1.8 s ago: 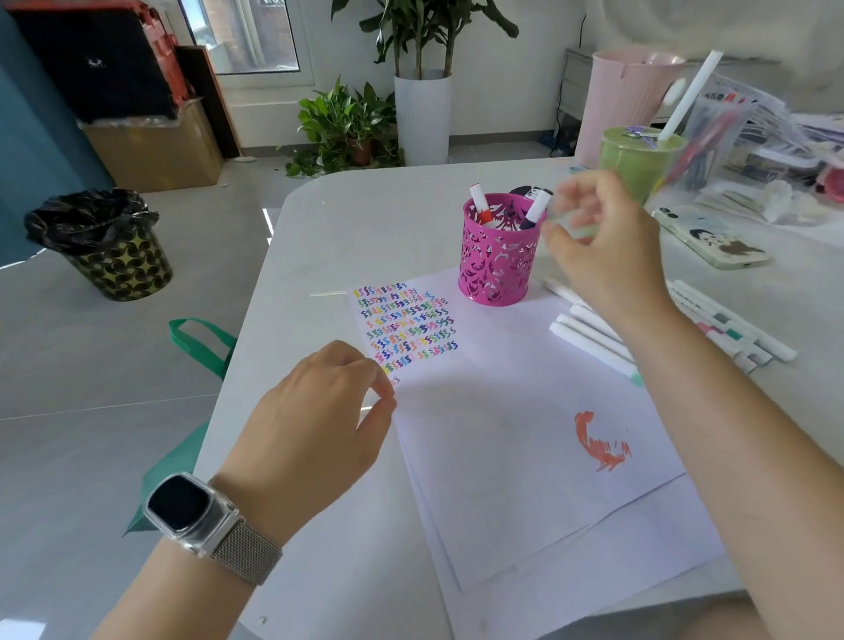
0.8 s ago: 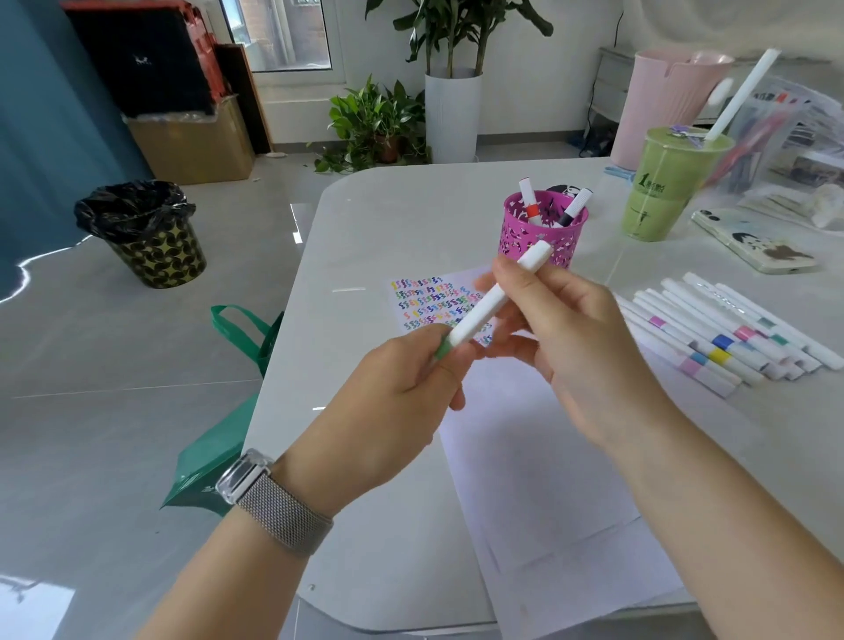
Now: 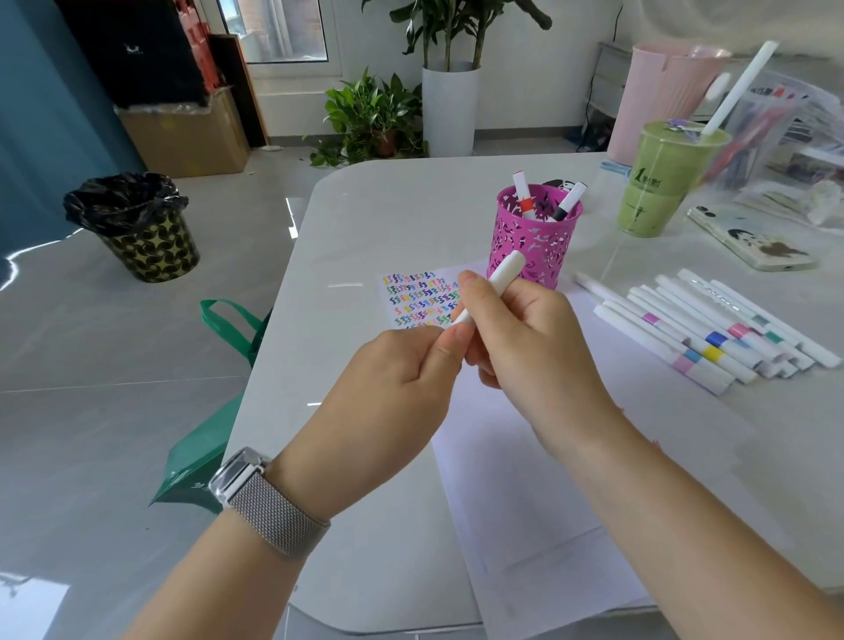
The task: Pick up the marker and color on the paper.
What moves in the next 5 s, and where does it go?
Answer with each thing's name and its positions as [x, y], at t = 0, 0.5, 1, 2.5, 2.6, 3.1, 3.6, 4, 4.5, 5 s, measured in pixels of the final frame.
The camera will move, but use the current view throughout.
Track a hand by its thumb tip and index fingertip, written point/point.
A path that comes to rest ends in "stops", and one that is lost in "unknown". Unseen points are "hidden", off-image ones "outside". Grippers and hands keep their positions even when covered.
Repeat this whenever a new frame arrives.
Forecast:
white marker with green band: [477, 301] [485, 296] [497, 328] [484, 325] [481, 326] [478, 327] [491, 320] [524, 299] [517, 310] [489, 315]
left hand: [464, 312]/[470, 377] [472, 319]/[491, 408] [485, 359]/[472, 419] [422, 394]/[385, 425] [416, 404]/[381, 428] [414, 402]/[373, 434] [417, 402]/[376, 435] [423, 381]/[388, 402] [427, 364]/[397, 380] [429, 362]/[399, 383]
right hand: [462, 273]/[469, 331] [457, 270]/[468, 331] [486, 275]/[505, 334] [441, 319]/[475, 341] [440, 321]/[472, 342] [439, 327]/[468, 345] [450, 323]/[479, 340] [469, 276]/[485, 309] [482, 274]/[468, 320] [450, 304]/[469, 314]

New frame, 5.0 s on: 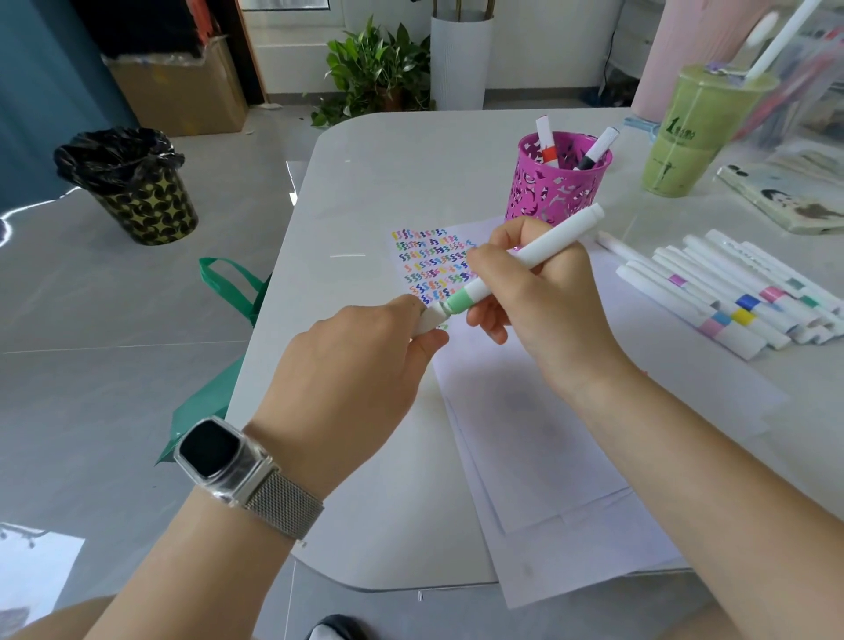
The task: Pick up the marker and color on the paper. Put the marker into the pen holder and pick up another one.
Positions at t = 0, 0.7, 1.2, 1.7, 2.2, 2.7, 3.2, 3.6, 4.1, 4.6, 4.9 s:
white marker with green band: [517, 261] [507, 274] [513, 278] [511, 290] [447, 257] [451, 298] [451, 324] [680, 60] [599, 154] stops
white marker with pink band: [688, 311] [688, 311] [688, 311] [688, 311] [688, 311] [688, 311] [688, 311] [688, 311] [688, 311] [647, 302] [507, 263]
left hand: [445, 316]/[412, 339] [454, 295]/[454, 302] [443, 292]/[460, 305] [448, 298]/[459, 304] [401, 256]/[417, 303] [391, 259]/[415, 274] [373, 325]/[376, 325] [411, 322]/[418, 316] [436, 322]/[437, 297] [435, 313]/[442, 289] [472, 298]/[473, 299]
right hand: [468, 255]/[490, 265] [463, 255]/[509, 277] [467, 263]/[512, 287] [466, 274]/[500, 296] [485, 228]/[482, 179] [479, 262]/[475, 279] [437, 321]/[416, 298] [683, 65]/outside [652, 250]/[641, 231] [605, 234]/[638, 273] [538, 215]/[537, 225]

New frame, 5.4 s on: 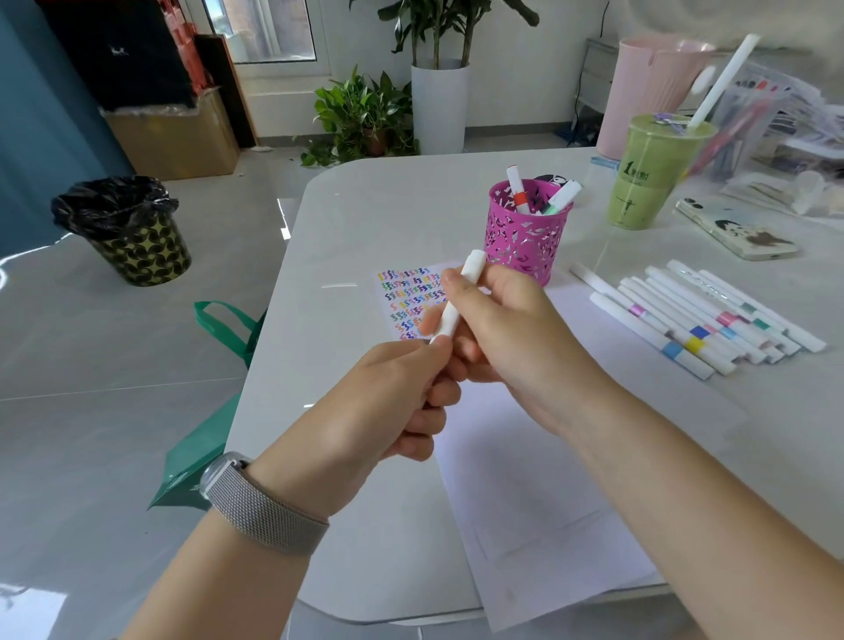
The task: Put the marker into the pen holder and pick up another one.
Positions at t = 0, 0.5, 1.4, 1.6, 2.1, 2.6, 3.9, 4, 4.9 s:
white marker with pink band: [450, 317] [458, 304] [479, 292] [566, 242] [486, 302] [481, 313] [499, 297] [494, 304] [477, 332]
left hand: [451, 336]/[462, 376] [454, 324]/[452, 375] [452, 322]/[431, 362] [374, 366]/[367, 341] [390, 392]/[402, 388] [419, 388]/[381, 405] [418, 363]/[406, 382] [419, 360]/[407, 377] [424, 344]/[425, 380]
right hand: [441, 271]/[431, 300] [435, 281]/[434, 317] [475, 246]/[474, 263] [517, 214]/[553, 215] [439, 293]/[445, 305] [435, 314]/[459, 331] [467, 259]/[457, 304] [458, 264]/[453, 313] [431, 303]/[487, 333]

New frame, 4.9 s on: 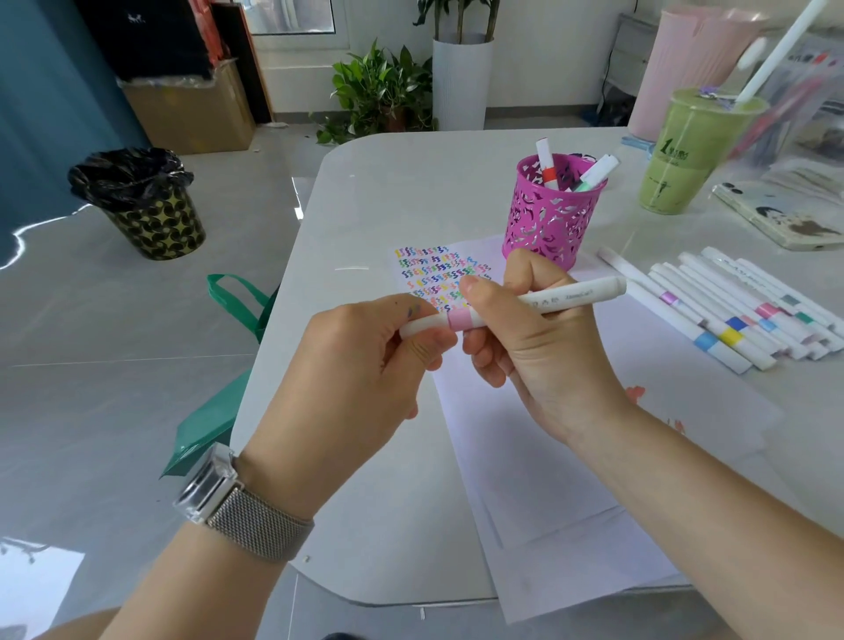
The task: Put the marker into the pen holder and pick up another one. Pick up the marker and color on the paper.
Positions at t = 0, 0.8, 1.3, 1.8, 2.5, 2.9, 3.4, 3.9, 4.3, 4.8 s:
white marker with pink band: [514, 306] [465, 295] [651, 128] [590, 176] stops
white marker with light blue band: [686, 327] [686, 327] [686, 327] [686, 327] [669, 322] [645, 274] [486, 259] [499, 285] [499, 275] [577, 227]
left hand: [447, 322]/[448, 359] [419, 280]/[414, 313] [414, 305]/[407, 296] [417, 329]/[417, 313] [426, 332]/[429, 320] [409, 350]/[425, 335] [454, 284]/[466, 344] [498, 303]/[517, 360] [479, 297]/[465, 351] [394, 319]/[394, 316]
right hand: [455, 279]/[516, 312] [448, 302]/[435, 277] [631, 128]/[694, 73] [589, 176]/[586, 160] [650, 312]/[652, 301] [632, 245]/[643, 283] [443, 244]/[450, 277] [447, 265]/[488, 286] [459, 281]/[508, 311] [540, 212]/[521, 238]

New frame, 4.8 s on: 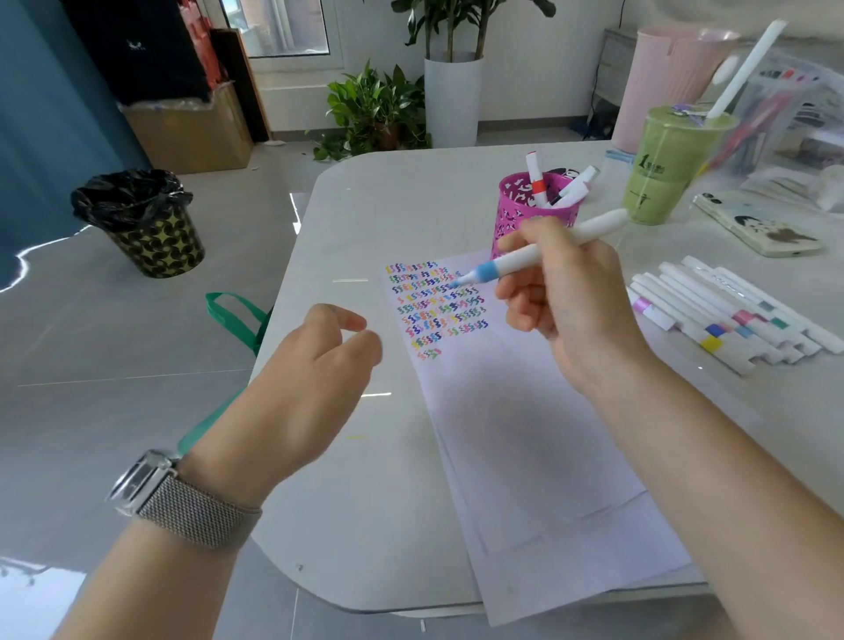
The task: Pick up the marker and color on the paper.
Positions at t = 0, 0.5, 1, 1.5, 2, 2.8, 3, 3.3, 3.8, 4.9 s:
white marker with light blue band: [541, 249] [492, 305] [491, 309] [511, 294] [495, 290] [477, 311] [463, 277] [436, 296] [617, 125] [574, 191]
white marker with purple band: [646, 309] [646, 309] [646, 309] [646, 309] [646, 309] [646, 309] [646, 309] [646, 309] hidden [613, 295]
left hand: [381, 336]/[382, 332] [379, 362]/[404, 313] [389, 350]/[396, 321] [395, 346]/[389, 338] [406, 341]/[397, 333] [433, 335]/[413, 358] [434, 307]/[441, 311] [403, 317]/[427, 338] [434, 373]/[427, 357] [432, 364]/[433, 349]
right hand: [517, 230]/[500, 255] [448, 309]/[475, 329] [450, 322]/[478, 334] [460, 297]/[483, 315] [455, 272]/[458, 303] [433, 296]/[470, 319] [457, 240]/[471, 258] [460, 285]/[444, 248] [583, 152]/[674, 73] [612, 298]/[618, 286]

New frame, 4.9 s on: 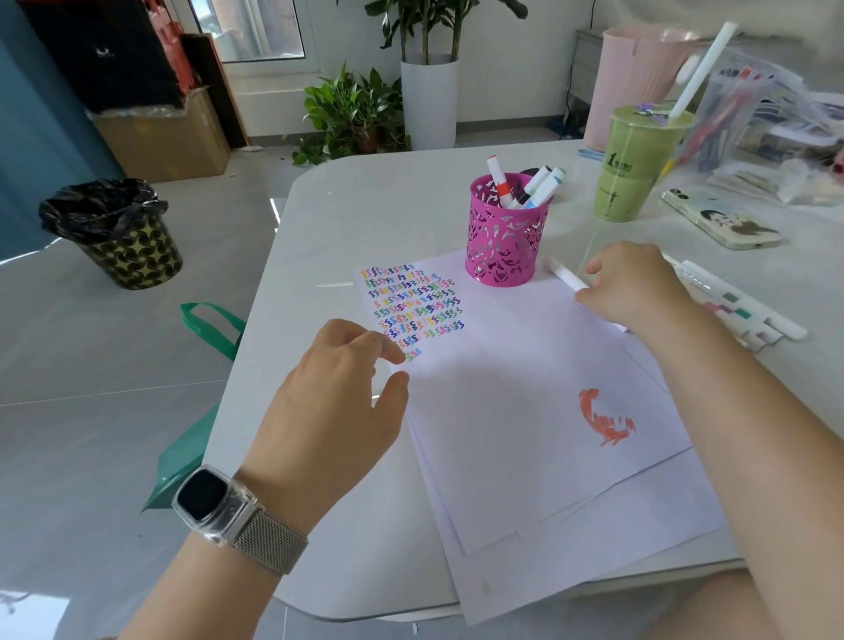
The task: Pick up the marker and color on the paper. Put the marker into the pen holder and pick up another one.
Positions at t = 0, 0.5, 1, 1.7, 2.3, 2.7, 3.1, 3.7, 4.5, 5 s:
white marker with purple band: [585, 292] [495, 307] [447, 303] [443, 291] [542, 227] [485, 272] [478, 285] [457, 297] [478, 262] [459, 283]
left hand: [405, 368]/[408, 352] [444, 349]/[430, 312] [442, 331]/[457, 373] [443, 319]/[445, 366] [401, 347]/[405, 341] [364, 379]/[378, 326] [373, 364]/[382, 338] [386, 361]/[394, 380] [399, 357]/[399, 379] [407, 358]/[407, 376]
right hand: [584, 295]/[590, 283] [471, 299]/[501, 313] [415, 279]/[458, 308] [427, 253]/[449, 307] [548, 192]/[501, 219] [454, 271]/[451, 307] [436, 295]/[456, 312] [416, 313]/[436, 321] [434, 253]/[439, 276] [423, 272]/[427, 312]

